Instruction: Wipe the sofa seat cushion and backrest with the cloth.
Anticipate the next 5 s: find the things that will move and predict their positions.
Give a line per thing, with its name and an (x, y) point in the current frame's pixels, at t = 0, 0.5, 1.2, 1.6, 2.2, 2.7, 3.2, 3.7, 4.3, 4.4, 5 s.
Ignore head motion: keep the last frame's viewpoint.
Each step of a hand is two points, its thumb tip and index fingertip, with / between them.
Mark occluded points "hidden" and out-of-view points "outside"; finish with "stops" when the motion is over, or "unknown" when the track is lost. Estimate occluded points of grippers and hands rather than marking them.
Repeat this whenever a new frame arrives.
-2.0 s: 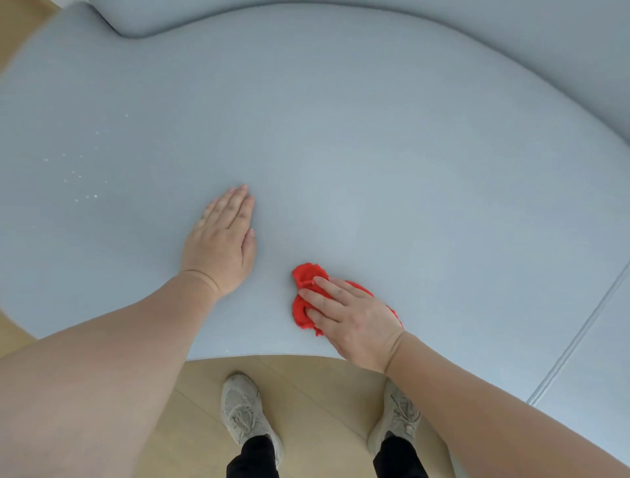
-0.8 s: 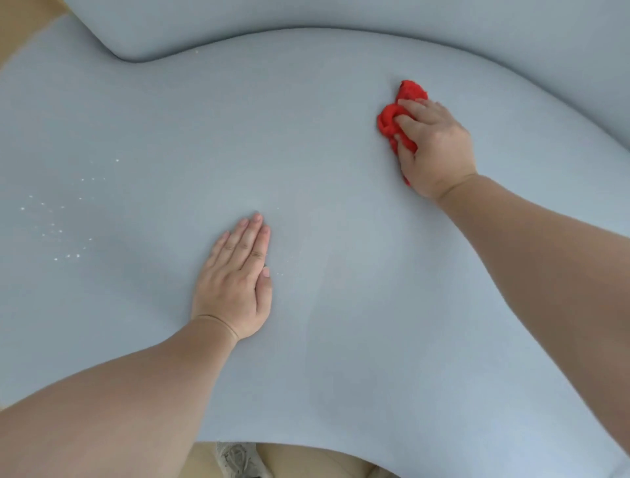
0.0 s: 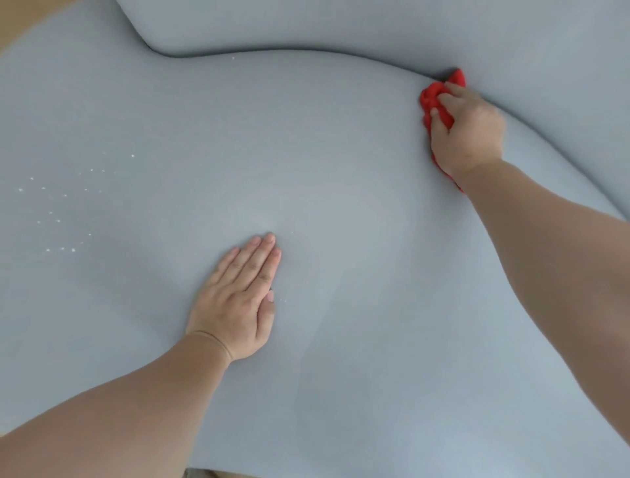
red cleaning cloth: (441, 103) (382, 118) (294, 270) (263, 355) (215, 368) (239, 213) (272, 91) (278, 64) (224, 110) (212, 127) (180, 289)
left hand: (264, 287)/(271, 246) (265, 288)/(270, 246) (237, 307)/(240, 262) (139, 348)/(144, 300) (121, 303)/(128, 258) (138, 289)/(147, 244) (138, 288)/(148, 242) (139, 286)/(146, 240) (137, 287)/(148, 242) (136, 287)/(146, 242) (84, 300)/(98, 256)
right hand: (438, 109)/(435, 105) (374, 133)/(373, 123) (286, 300)/(288, 279) (255, 386)/(258, 358) (212, 390)/(209, 363) (231, 226)/(240, 212) (266, 104)/(273, 90) (272, 65)/(275, 60) (211, 129)/(222, 119) (198, 149)/(212, 138) (171, 311)/(179, 289)

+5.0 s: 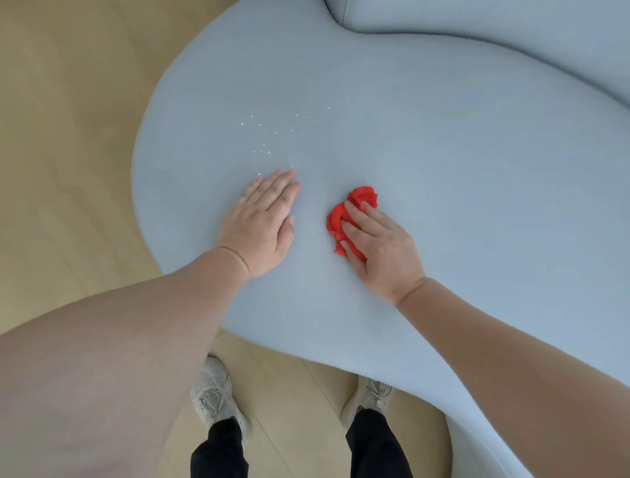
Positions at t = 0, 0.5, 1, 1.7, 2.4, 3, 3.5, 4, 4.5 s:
red cleaning cloth: (350, 221) (305, 316) (277, 238) (328, 51) (326, 32) (235, 125) (217, 285) (190, 243) (189, 151)
left hand: (288, 215)/(290, 185) (221, 232)/(222, 202) (210, 179)/(203, 145) (211, 172)/(206, 138) (212, 171)/(205, 135) (195, 167)/(182, 135) (129, 217)/(121, 187) (102, 196)/(101, 169) (149, 126)/(150, 96)
right hand: (346, 236)/(344, 222) (305, 338)/(295, 322) (277, 255)/(272, 240) (325, 58)/(325, 51) (322, 31)/(322, 26) (230, 134)/(235, 135) (209, 305)/(203, 290) (183, 255)/(183, 242) (185, 166)/(184, 154)

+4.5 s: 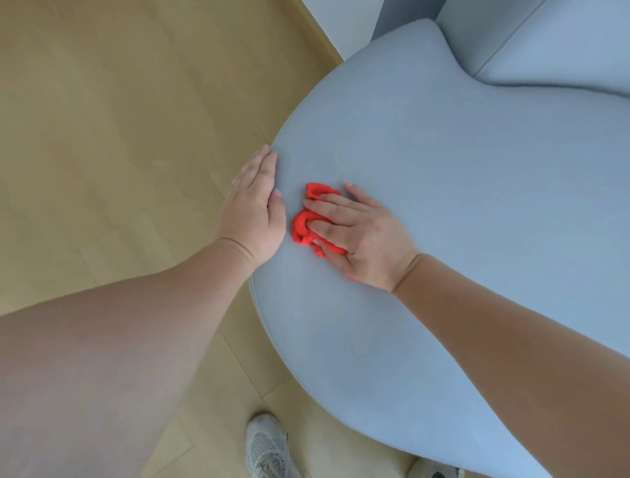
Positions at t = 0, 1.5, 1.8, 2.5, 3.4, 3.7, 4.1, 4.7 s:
red cleaning cloth: (317, 219) (378, 37) (307, 99) (301, 387) hidden hidden hidden hidden
left hand: (272, 190)/(268, 152) (284, 184)/(282, 150) (209, 214)/(204, 191) (191, 284)/(196, 240) unknown
right hand: (315, 236)/(308, 220) (379, 24)/(375, 43) (304, 103)/(305, 119) (294, 394)/(296, 401) unknown

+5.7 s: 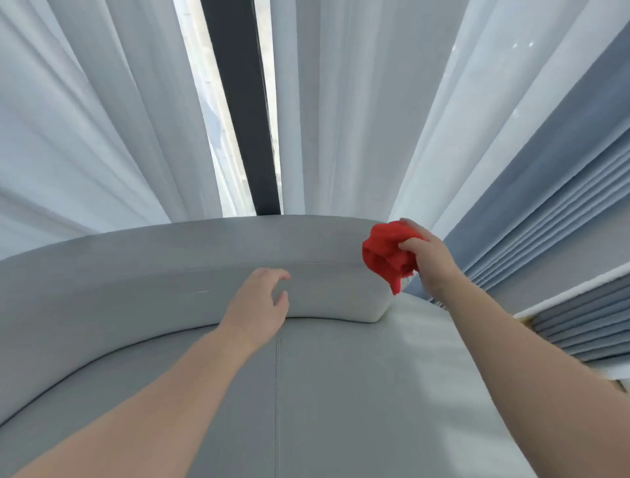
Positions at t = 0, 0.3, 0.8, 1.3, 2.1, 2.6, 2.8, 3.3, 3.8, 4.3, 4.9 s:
red cleaning cloth: (390, 252) (390, 239) (396, 243) (392, 243) (359, 236) (341, 235) (322, 235) (282, 235) (251, 236) (191, 241) (145, 247)
left hand: (283, 290)/(289, 273) (315, 269)/(315, 247) (320, 242)/(307, 220) (304, 264)/(297, 245) (214, 309)/(212, 285) (196, 307)/(196, 282) (195, 301)/(196, 277) (159, 301)/(165, 279) (106, 320)/(111, 297) (46, 343)/(54, 320) (1, 333)/outside
right hand: (402, 249)/(386, 230) (410, 249)/(400, 231) (376, 243)/(383, 222) (373, 243)/(379, 223) (334, 233)/(345, 217) (315, 233)/(328, 216) (296, 232)/(306, 215) (256, 234)/(267, 216) (223, 237)/(236, 219) (161, 246)/(175, 226) (113, 254)/(132, 231)

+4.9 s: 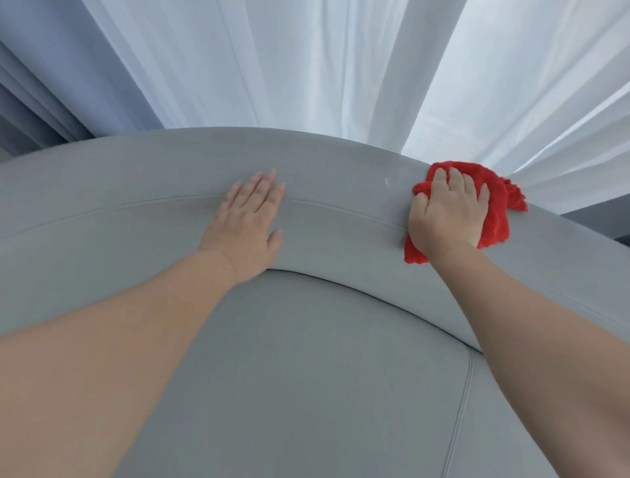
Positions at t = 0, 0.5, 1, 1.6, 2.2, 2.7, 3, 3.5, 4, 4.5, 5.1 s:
red cleaning cloth: (463, 207) (462, 207) (461, 206) (418, 190) (313, 163) (267, 159) (240, 158) (236, 155) (234, 155) (228, 155) (119, 163)
left hand: (277, 222)/(277, 176) (290, 167)/(279, 134) (160, 176)/(145, 142) (164, 184)/(152, 149) (163, 182)/(153, 148) (162, 181)/(154, 149) (162, 182)/(154, 149) (73, 190)/(75, 162) outside outside outside
right hand: (424, 195)/(443, 172) (423, 195)/(446, 175) (422, 194)/(445, 173) (384, 172)/(411, 158) (275, 152)/(302, 132) (227, 152)/(252, 130) (194, 152)/(217, 126) (191, 152)/(219, 131) (195, 152)/(221, 130) (187, 147)/(219, 127) (66, 163)/(103, 141)

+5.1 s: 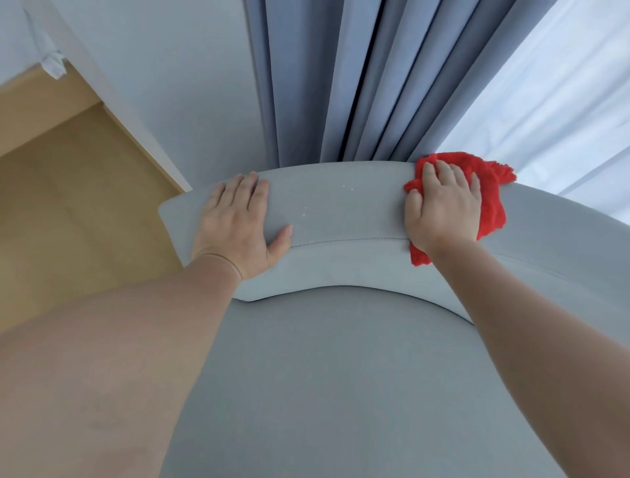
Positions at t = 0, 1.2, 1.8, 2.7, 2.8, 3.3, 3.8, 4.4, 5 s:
red cleaning cloth: (457, 202) (365, 198) (264, 212) hidden hidden hidden hidden outside outside
left hand: (284, 225)/(254, 189) (185, 263)/(178, 240) (95, 335)/(100, 308) unknown
right hand: (417, 189)/(429, 169) (322, 190)/(335, 165) (215, 211)/(230, 181) unknown

